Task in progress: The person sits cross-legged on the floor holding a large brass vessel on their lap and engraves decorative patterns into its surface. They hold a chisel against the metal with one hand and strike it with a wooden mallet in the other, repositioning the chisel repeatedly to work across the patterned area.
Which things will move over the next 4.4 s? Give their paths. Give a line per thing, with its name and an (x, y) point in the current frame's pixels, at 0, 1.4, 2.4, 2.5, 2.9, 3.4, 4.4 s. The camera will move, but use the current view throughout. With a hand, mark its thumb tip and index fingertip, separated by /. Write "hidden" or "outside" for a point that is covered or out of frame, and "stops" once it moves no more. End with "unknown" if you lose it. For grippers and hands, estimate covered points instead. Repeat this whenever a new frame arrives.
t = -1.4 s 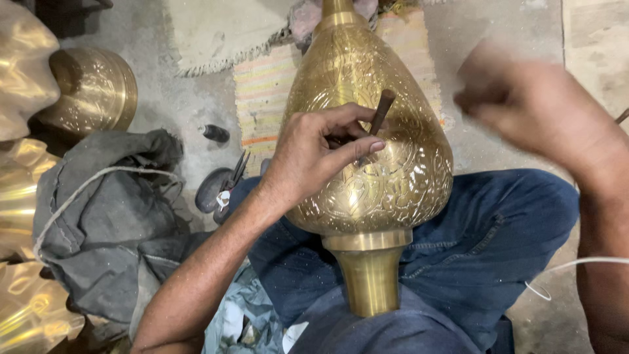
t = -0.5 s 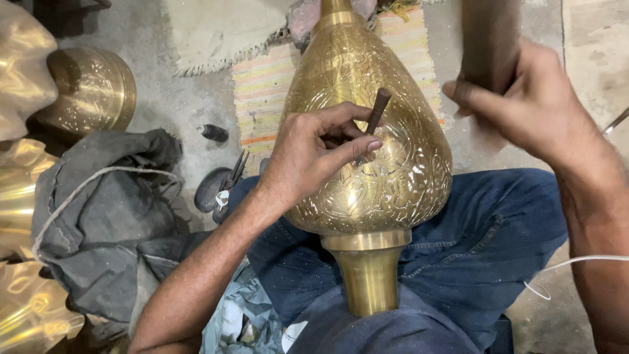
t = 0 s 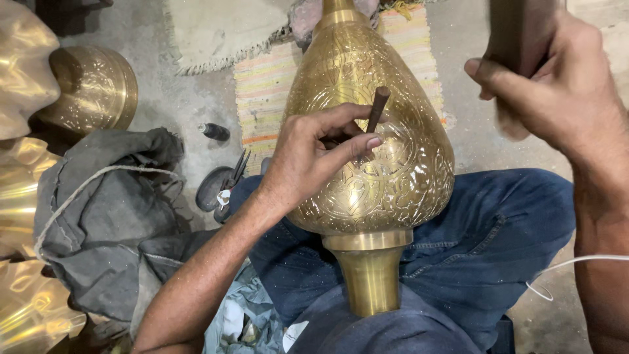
wooden stick mallet: (521, 47) (451, 89) (529, 56) (453, 87) (461, 89) (449, 93) (446, 94)
right hand: (480, 85)/(493, 72) (470, 111)/(473, 76) (495, 61)/(506, 46) (485, 116)/(482, 75) (498, 110)/(502, 83) (478, 126)/(485, 97) (474, 112)/(484, 89)

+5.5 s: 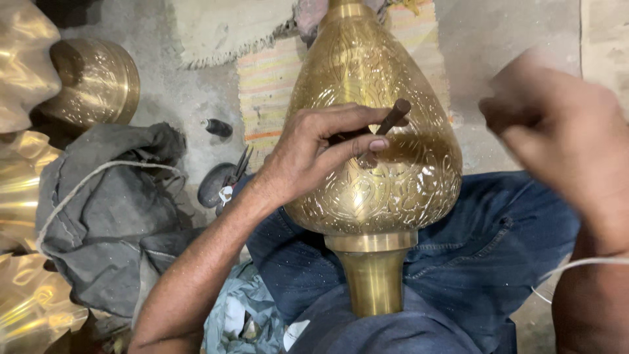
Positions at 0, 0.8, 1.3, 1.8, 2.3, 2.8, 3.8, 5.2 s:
dark metal chisel: (383, 130) (374, 116) (372, 118) (372, 117) (372, 117) (373, 113) (372, 117) (378, 107)
wooden stick mallet: (511, 93) (449, 107) (451, 82) (449, 78) (448, 78) (449, 70) (455, 78) (441, 110)
left hand: (376, 144)/(385, 119) (372, 138)/(378, 106) (369, 136)/(372, 111) (370, 135)/(375, 112) (371, 138)/(372, 111) (373, 134)/(375, 105) (372, 135)/(375, 108) (376, 128)/(382, 103)
right hand: (487, 115)/(499, 100) (473, 129)/(475, 105) (488, 111)/(496, 81) (481, 109)/(488, 79) (478, 110)/(484, 82) (479, 96)/(489, 66) (492, 103)/(488, 67) (459, 128)/(462, 105)

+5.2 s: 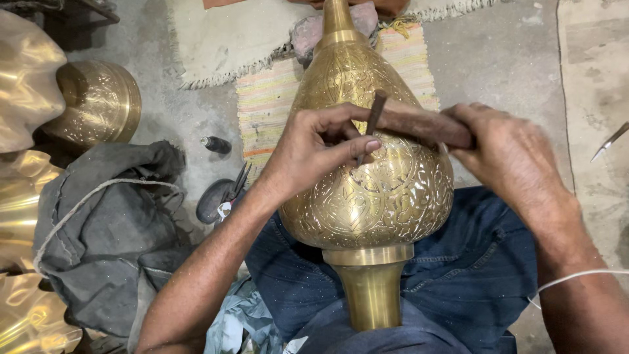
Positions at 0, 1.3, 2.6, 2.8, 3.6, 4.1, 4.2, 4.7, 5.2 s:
wooden stick mallet: (432, 126) (482, 59) (449, 75) (441, 89) (480, 61) (442, 96) (448, 84) (489, 66) (439, 98)
right hand: (450, 144)/(452, 121) (469, 115)/(491, 94) (469, 105)/(474, 76) (470, 117)/(472, 86) (449, 105)/(456, 102) (470, 125)/(470, 92) (459, 118)/(460, 90) (460, 110)/(469, 102) (460, 137)/(470, 116)

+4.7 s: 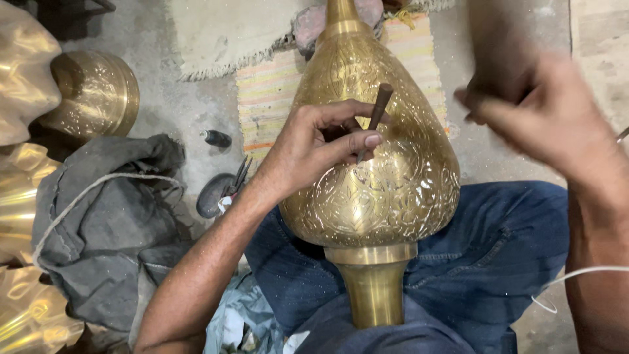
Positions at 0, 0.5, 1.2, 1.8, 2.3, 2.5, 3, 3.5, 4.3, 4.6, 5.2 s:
dark metal chisel: (374, 120) (375, 118) (394, 153) (398, 154) (400, 153) (401, 152) (403, 152) (404, 153) (408, 158) stops
wooden stick mallet: (499, 59) (445, 92) (466, 109) (580, 123) (546, 107) (559, 111) (568, 106) (559, 111) (484, 146) (575, 125) (479, 148)
left hand: (373, 143)/(378, 118) (375, 142)/(379, 117) (391, 175)/(391, 145) (393, 177)/(397, 153) (390, 173)/(396, 152) (388, 174)/(395, 153) (391, 174)/(400, 149) (391, 175)/(399, 152) (396, 179)/(406, 153) (398, 183)/(412, 154) (397, 182)/(408, 158)
right hand: (468, 105)/(477, 96) (466, 133)/(476, 111) (483, 140)/(494, 102) (500, 135)/(520, 126) (477, 146)/(479, 151) (482, 140)/(489, 145) (499, 129)/(502, 128) (493, 145)/(496, 152) (500, 139)/(508, 142) (504, 138)/(513, 141) (505, 145)/(508, 138)

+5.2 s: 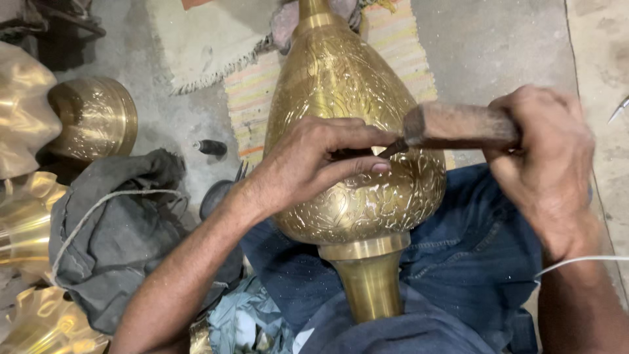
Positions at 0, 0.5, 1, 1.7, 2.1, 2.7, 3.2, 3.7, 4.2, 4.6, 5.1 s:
dark metal chisel: (391, 149) (395, 151) (398, 152) (401, 151) (402, 151) (401, 151) (400, 148) (376, 133) (379, 133) (367, 126) (372, 126)
wooden stick mallet: (467, 128) (493, 118) (530, 110) (500, 129) (552, 114) (476, 143) (477, 134) (488, 84) (504, 83) (435, 95) (556, 51)
left hand: (379, 173)/(391, 147) (380, 173)/(394, 146) (385, 173)/(399, 146) (384, 172)/(400, 147) (384, 173)/(395, 149) (383, 171)/(398, 149) (384, 166)/(399, 143) (368, 155)/(374, 128) (371, 157)/(381, 127) (364, 147)/(368, 116) (363, 147)/(369, 118)
right hand: (493, 122)/(495, 114) (488, 119)/(511, 118) (486, 124)/(507, 126) (492, 129)/(505, 122) (504, 131)/(501, 136) (486, 136)/(496, 128) (488, 130)/(500, 128) (484, 111)/(494, 76) (477, 111)/(495, 100) (459, 123)/(460, 95) (496, 67)/(515, 68)

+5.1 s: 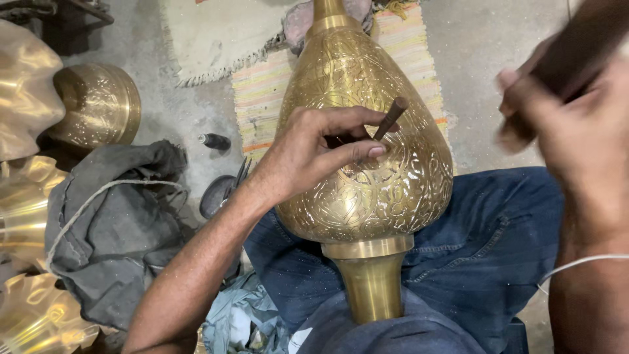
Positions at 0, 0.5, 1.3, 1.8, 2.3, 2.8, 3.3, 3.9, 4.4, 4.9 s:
wooden stick mallet: (565, 67) (538, 63) (456, 101) (457, 98) (488, 69) (523, 66) (535, 63) (457, 98) (457, 100) (550, 90)
right hand: (507, 79)/(524, 81) (485, 103)/(500, 97) (485, 127)/(493, 103) (484, 123)/(491, 104) (466, 106)/(488, 92) (476, 107)/(485, 111) (482, 97)/(493, 100) (485, 128)/(490, 106) (487, 134)/(494, 109) (486, 103)/(499, 92)

